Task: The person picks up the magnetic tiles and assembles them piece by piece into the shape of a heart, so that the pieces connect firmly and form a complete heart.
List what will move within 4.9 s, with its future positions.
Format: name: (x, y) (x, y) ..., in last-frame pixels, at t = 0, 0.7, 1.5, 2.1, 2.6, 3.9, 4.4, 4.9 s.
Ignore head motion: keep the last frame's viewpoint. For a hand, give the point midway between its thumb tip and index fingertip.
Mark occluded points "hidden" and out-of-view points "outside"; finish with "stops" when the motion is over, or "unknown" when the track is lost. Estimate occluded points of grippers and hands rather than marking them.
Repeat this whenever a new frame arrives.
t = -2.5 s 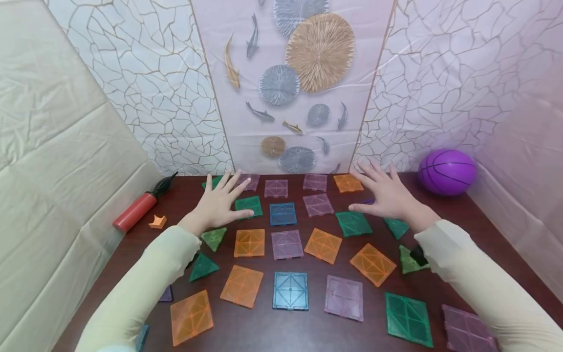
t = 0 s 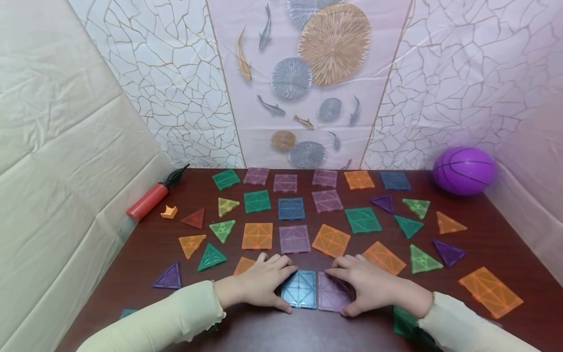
orange square tile: (331, 241) (331, 241) (329, 241) (331, 247) (332, 251) (332, 258) stops
left hand: (302, 287) (302, 292) (302, 292) (302, 292) (303, 291) (305, 277) (299, 233) (297, 236)
right hand: (336, 291) (332, 270) (332, 241) (334, 248) (333, 250) (332, 260) stops

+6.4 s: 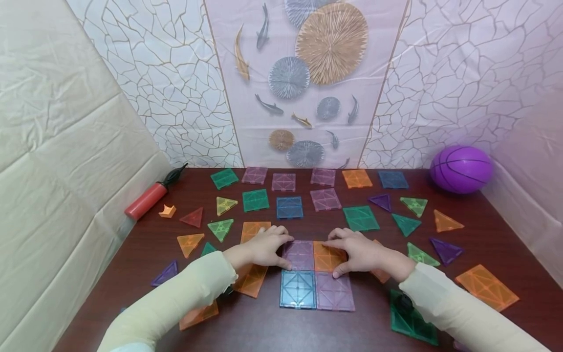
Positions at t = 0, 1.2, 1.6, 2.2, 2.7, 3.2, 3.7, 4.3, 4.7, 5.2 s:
orange square tile: (381, 274) (381, 274) (376, 260) (374, 258) (367, 256) (362, 250) (343, 229) (326, 231) (322, 235) (323, 236)
left hand: (299, 252) (294, 267) stops
right hand: (331, 258) (355, 256) (373, 253) (376, 254) (369, 253) (366, 238) (351, 219) (333, 224) (328, 227) (327, 229)

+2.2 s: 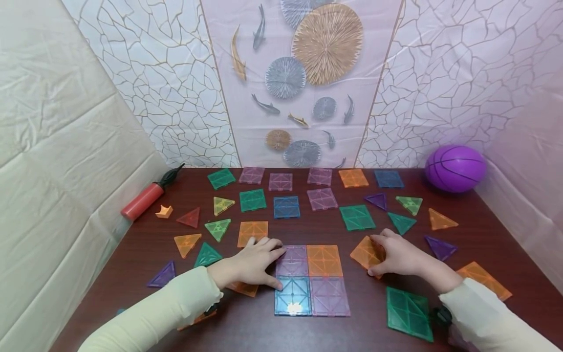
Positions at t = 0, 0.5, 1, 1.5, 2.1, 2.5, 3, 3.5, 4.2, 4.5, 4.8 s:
orange square tile: (369, 255) (363, 254) (359, 247) (340, 227) (324, 229) (321, 233) (321, 234) stops
left hand: (292, 265) (292, 265) (291, 265) (292, 265) (291, 265) (292, 265) (291, 265) (284, 242) (261, 230) (262, 230) (263, 225)
right hand: (372, 253) (366, 252) (363, 236) (347, 218) (330, 223) (324, 226) (324, 228) (326, 231) (330, 233) stops

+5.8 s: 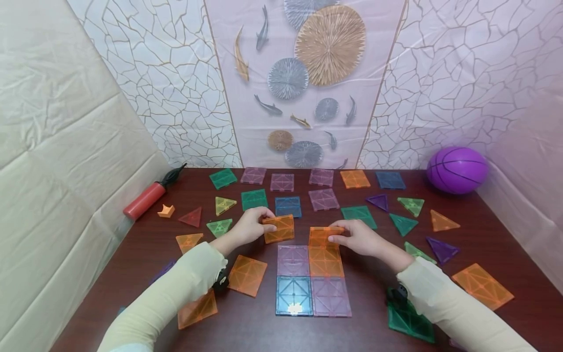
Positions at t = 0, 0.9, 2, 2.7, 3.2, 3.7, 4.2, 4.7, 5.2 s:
orange square tile: (279, 229) (294, 235) stops
green square tile: (360, 215) (360, 215) (360, 215) (356, 218) (358, 220) (363, 233) (361, 243) (354, 250) (350, 254)
left hand: (282, 223) (297, 233) stops
right hand: (332, 233) (332, 234) (356, 212) (358, 215) (357, 216) (363, 221) (363, 232) (359, 238) (351, 239)

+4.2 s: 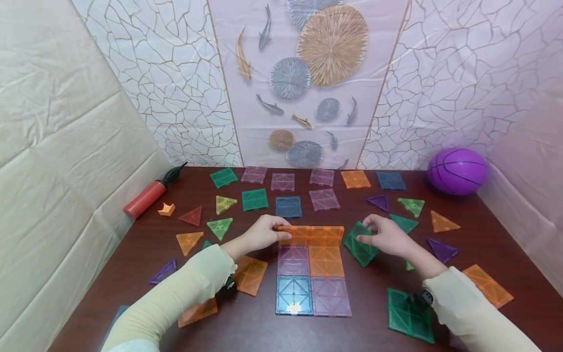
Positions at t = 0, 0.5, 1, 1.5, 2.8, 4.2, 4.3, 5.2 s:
green square tile: (362, 243) (355, 250) (350, 253) (348, 254) stops
green square tile: (410, 317) (410, 317) (410, 317) (410, 317) (409, 319) (387, 296) (382, 294) (366, 289)
right hand: (363, 232) (359, 239) (352, 239) (345, 238) (385, 294) (379, 283) (377, 278) (367, 270)

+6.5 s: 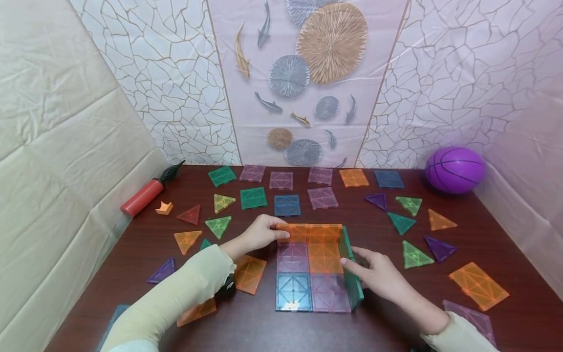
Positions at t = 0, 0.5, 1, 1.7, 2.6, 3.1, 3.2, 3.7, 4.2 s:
light blue square tile: (294, 291) (298, 275) stops
purple square tile: (331, 292) (333, 276) stops
orange square tile: (325, 257) (329, 244) stops
purple square tile: (293, 257) (298, 243) stops
orange square tile: (325, 233) (329, 220) stops
orange square tile: (293, 233) (297, 221) stops
green square tile: (346, 245) (348, 232) stops
green square tile: (354, 284) (356, 269) stops
orange square tile: (248, 275) (248, 275) (248, 275) (248, 275) (247, 272) (248, 272) (248, 271) (254, 255) (263, 236)
left hand: (297, 231) (302, 220) (297, 212) (262, 252) (264, 263) (263, 265) (262, 267) (267, 250) (271, 225)
right hand: (349, 252) (353, 237) (355, 235) (353, 223) stops

